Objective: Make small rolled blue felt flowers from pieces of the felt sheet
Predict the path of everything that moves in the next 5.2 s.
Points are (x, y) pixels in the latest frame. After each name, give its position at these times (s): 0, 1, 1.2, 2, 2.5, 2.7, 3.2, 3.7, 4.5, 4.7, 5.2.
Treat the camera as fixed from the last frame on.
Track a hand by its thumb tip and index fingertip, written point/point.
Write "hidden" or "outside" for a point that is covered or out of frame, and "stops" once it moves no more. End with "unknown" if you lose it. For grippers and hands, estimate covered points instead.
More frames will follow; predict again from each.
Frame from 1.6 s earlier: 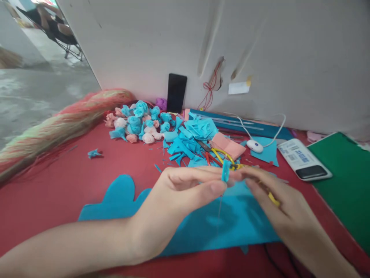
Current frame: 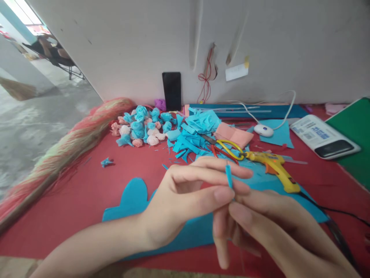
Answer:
thin wire stem with rolled blue felt tip: (231, 188) (231, 200) (230, 199) (228, 184) (215, 172) (211, 166) (215, 169) (230, 189) (240, 207) (235, 200) (214, 159)

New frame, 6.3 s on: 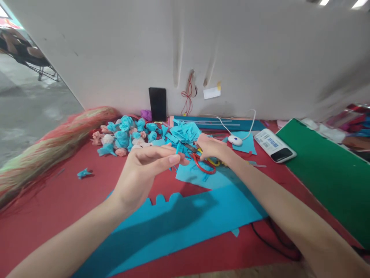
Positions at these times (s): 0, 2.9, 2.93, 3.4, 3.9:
thin wire stem with rolled blue felt tip: (176, 157) (187, 165) (187, 165) (184, 158) (183, 156)
scissors with red and yellow handles: hidden (225, 182) (225, 182) (214, 176) (215, 177)
left hand: (179, 157)/(180, 160) (186, 169)/(189, 172) (186, 169)/(189, 172) (185, 161)/(185, 172) (186, 158)/(182, 170)

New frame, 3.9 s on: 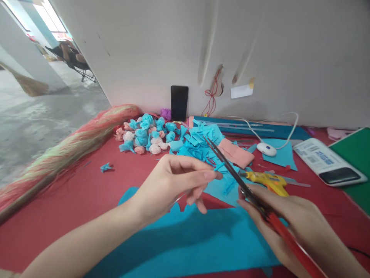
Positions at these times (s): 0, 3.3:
scissors with red and yellow handles: (260, 207) (247, 204)
left hand: (218, 173)/(215, 192) (213, 179)/(214, 194)
right hand: (243, 201)/(236, 204) (227, 210)/(230, 216)

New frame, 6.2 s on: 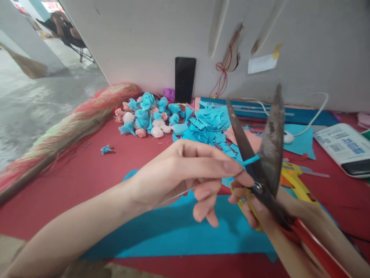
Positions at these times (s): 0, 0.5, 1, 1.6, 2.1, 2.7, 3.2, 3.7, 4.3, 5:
thin wire stem with rolled blue felt tip: (245, 163) (242, 156) (257, 180) (271, 196) hidden hidden hidden hidden (220, 201) (203, 188)
scissors with red and yellow handles: hidden (262, 188) (276, 181) (293, 172) (248, 133) (240, 137) stops

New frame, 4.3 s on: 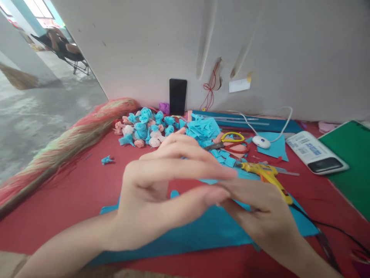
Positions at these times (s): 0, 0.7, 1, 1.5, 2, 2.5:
thin wire stem with rolled blue felt tip: (208, 195) (197, 190) (195, 191) (196, 193) (207, 196) (238, 203)
small blue felt petal piece: hidden hidden hidden hidden (186, 192) (226, 196)
right hand: (215, 192)/(205, 202) (197, 202)/(191, 208) (193, 201)/(190, 210) (193, 203)/(190, 211) (216, 204)/(203, 210) (238, 226)/(229, 218)

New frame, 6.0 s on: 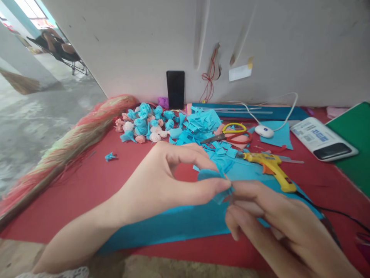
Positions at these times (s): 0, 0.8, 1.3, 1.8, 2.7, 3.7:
thin wire stem with rolled blue felt tip: (229, 184) (227, 186) (226, 187) (223, 183) (224, 180) (233, 194)
left hand: (228, 186)/(223, 196) (224, 187)/(217, 190) (224, 191)/(214, 193) (224, 186)/(212, 190) (227, 187)/(213, 188) (229, 200)/(220, 201)
right hand: (234, 216)/(223, 190) (233, 209)/(219, 185) (236, 217)/(221, 192) (232, 213)/(218, 189) (241, 205)/(235, 203) (229, 200)/(229, 211)

